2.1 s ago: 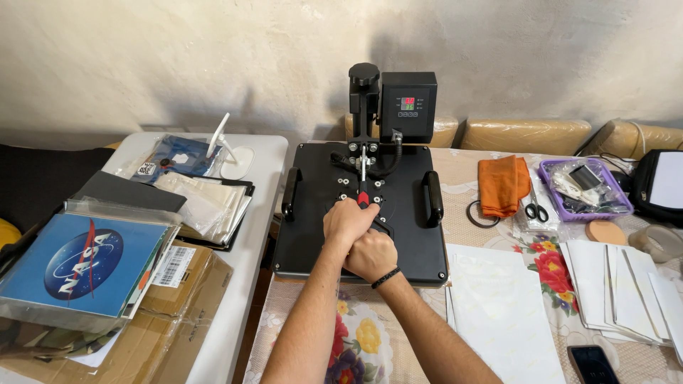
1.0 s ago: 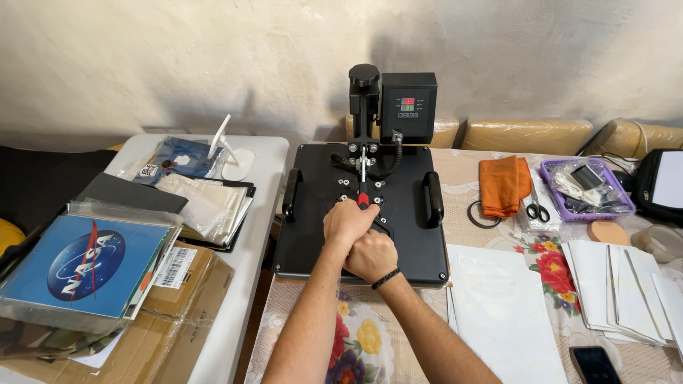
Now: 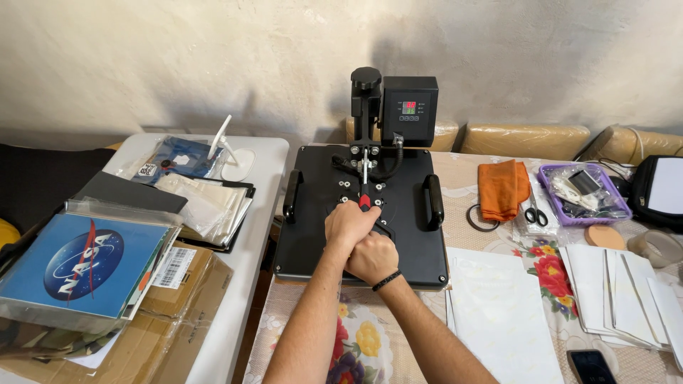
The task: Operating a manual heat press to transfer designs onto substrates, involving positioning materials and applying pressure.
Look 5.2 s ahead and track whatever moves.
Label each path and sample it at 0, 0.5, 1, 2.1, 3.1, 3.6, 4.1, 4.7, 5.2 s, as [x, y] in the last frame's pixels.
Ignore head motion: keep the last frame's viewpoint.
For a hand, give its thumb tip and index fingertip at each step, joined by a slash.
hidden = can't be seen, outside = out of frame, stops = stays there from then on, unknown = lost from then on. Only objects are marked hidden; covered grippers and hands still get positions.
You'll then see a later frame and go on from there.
left hand: [380, 211]/[361, 218] [380, 211]/[361, 218] [381, 211]/[362, 218] [381, 204]/[361, 218] [377, 199]/[364, 220] [371, 191]/[362, 219] [372, 192]/[363, 219] [377, 197]/[363, 219] [381, 199]/[361, 219]

